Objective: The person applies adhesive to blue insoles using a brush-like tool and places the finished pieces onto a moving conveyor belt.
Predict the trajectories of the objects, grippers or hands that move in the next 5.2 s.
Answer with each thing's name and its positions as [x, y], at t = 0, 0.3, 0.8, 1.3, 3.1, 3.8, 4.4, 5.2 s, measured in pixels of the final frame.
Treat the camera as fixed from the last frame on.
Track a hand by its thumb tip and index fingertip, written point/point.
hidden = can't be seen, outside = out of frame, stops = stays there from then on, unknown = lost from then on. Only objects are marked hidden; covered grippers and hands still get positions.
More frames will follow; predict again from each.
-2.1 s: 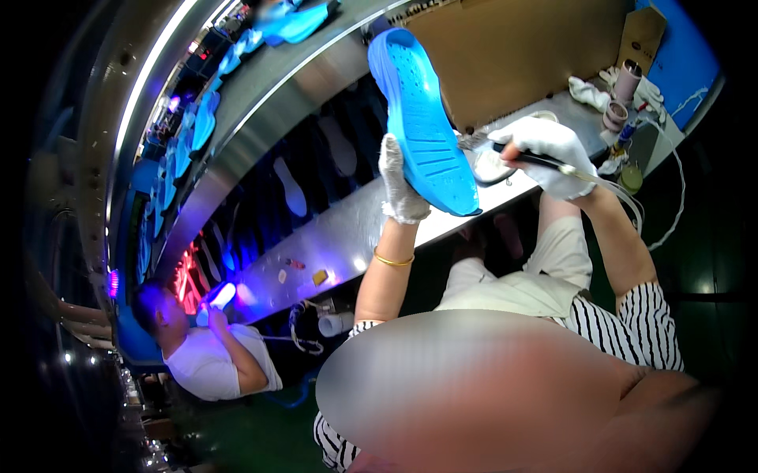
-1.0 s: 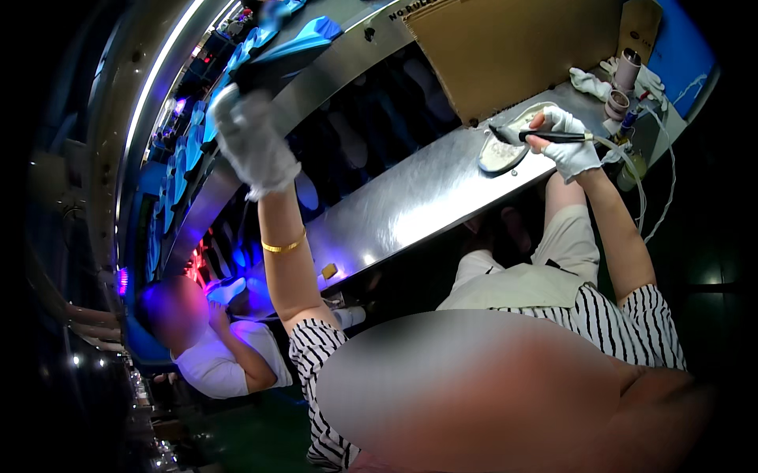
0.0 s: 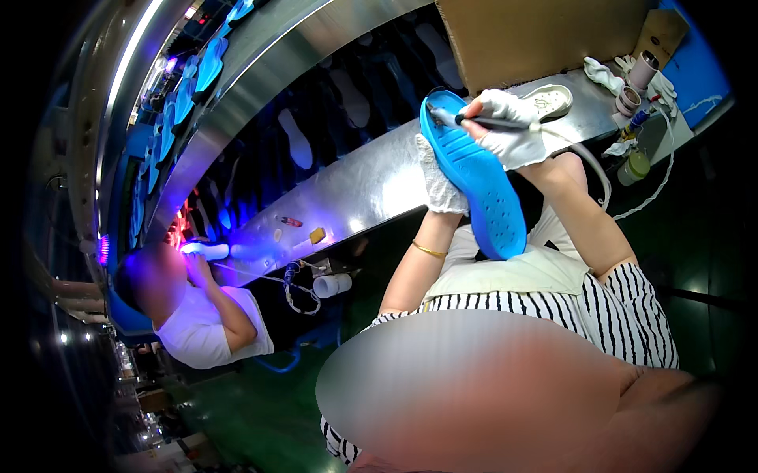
blue shoe sole: [478, 177] [476, 175] [464, 182] [456, 141] [454, 112] [396, 141] [480, 164] [445, 136]
black glue brush with hose: [483, 121] [483, 138] [498, 181] [510, 166] [503, 155] [519, 124] [511, 133] [491, 176]
left hand: [412, 138]/[448, 118] [415, 140]/[452, 123] [406, 153]/[450, 136] [419, 142]/[463, 123] [447, 78]/[464, 90] [352, 117]/[407, 88] [442, 136]/[473, 128] [395, 121]/[434, 99]
right hand: [467, 126]/[471, 115] [475, 141]/[478, 127] [484, 187]/[486, 177] [499, 172]/[498, 164] [498, 167]/[493, 162] [510, 130]/[514, 121] [493, 137]/[498, 127] [485, 186]/[483, 176]

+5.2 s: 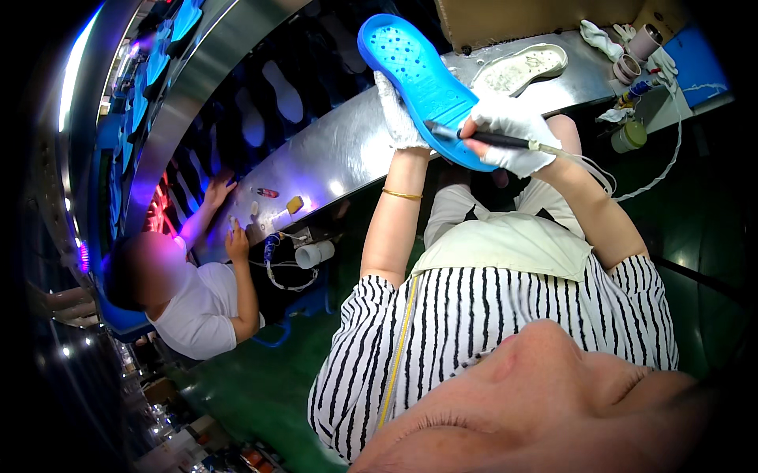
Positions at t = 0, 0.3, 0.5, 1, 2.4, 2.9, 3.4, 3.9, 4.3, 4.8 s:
blue shoe sole: [429, 92] [433, 78] [442, 79] [398, 54] [472, 74] [472, 76] [421, 55] [421, 74] [431, 83] [429, 97]
black glue brush with hose: [482, 137] [501, 87] [497, 95] [478, 140] [498, 111] [501, 98] [479, 137] [459, 143] [453, 126] [469, 114]
left hand: [372, 77]/[416, 53] [367, 98]/[428, 60] [385, 99]/[440, 66] [355, 86]/[405, 39] [429, 44]/[451, 58] [446, 46]/[465, 63] [371, 65]/[426, 47] [380, 92]/[423, 69] [415, 98]/[445, 80] [377, 111]/[423, 88]
right hand: [475, 147]/[473, 137] [489, 89]/[487, 84] [483, 103]/[482, 94] [464, 143]/[463, 136] [488, 133]/[484, 127] [503, 118]/[499, 111] [460, 150]/[460, 142] [442, 150]/[445, 143] [440, 125]/[442, 120] [461, 126]/[459, 113]

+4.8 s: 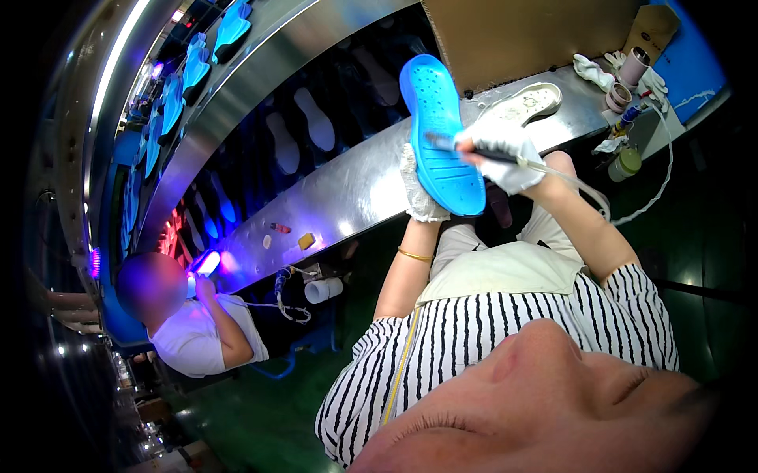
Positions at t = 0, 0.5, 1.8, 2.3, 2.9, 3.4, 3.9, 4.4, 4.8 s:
blue shoe sole: [441, 136] [403, 111] outside outside hidden hidden hidden hidden hidden
blue shoe sole: hidden hidden [201, 92] [427, 206] [455, 176] [437, 178] [438, 169] [379, 133] [353, 123]
black glue brush with hose: [477, 149] [491, 140] [516, 142] [518, 143] [474, 134] [461, 182] [485, 189] [471, 171] [468, 183]
left hand: [395, 148]/[435, 128] [363, 128]/[409, 103] [104, 175]/[115, 137] [358, 150]/[413, 130] [391, 147]/[433, 121] [369, 150]/[421, 127] [392, 164]/[445, 145] [339, 157]/[398, 99] [317, 167]/[376, 86]
right hand: [470, 160]/[469, 149] [488, 144]/[484, 136] [501, 148]/[504, 135] [496, 147]/[503, 140] [450, 139]/[458, 132] [453, 191]/[456, 180] [475, 194]/[477, 188] [460, 184]/[460, 176] [464, 187]/[464, 180]

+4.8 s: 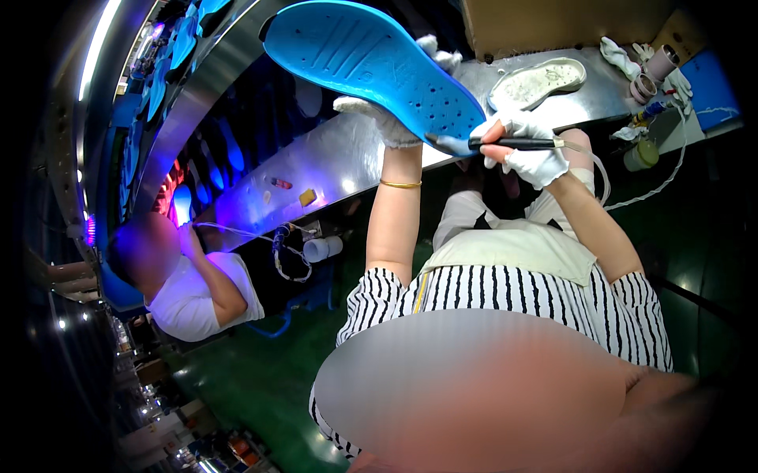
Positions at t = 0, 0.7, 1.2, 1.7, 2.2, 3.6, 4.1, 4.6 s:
blue shoe sole: [377, 71] [426, 50] [463, 76] [451, 79] [399, 92] [444, 106] [463, 88] [435, 65]
black glue brush with hose: [493, 144] [505, 131] [501, 129] [508, 100] [529, 86] [498, 142] [523, 112] [502, 141]
left hand: [334, 114]/[404, 35] [376, 86]/[460, 40] [458, 32]/[468, 51] [449, 33]/[459, 52] [367, 66]/[421, 57] [394, 91]/[434, 69] [411, 101]/[456, 74] [387, 87]/[431, 44]
right hand: [488, 148]/[488, 140] [501, 145]/[499, 134] [498, 145]/[493, 137] [500, 121]/[499, 115] [516, 92]/[521, 83] [491, 152]/[489, 139] [508, 117]/[509, 109] [487, 146]/[490, 140]

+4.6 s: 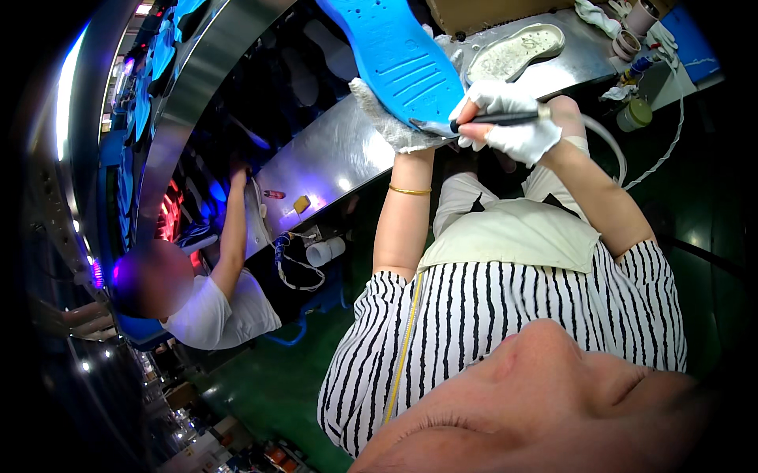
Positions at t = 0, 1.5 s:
blue shoe sole: [397, 53] [465, 45]
black glue brush with hose: [480, 122] [482, 100]
left hand: [350, 86]/[390, 32] [410, 32]/[443, 44]
right hand: [465, 129]/[467, 122] [480, 119]/[476, 111]

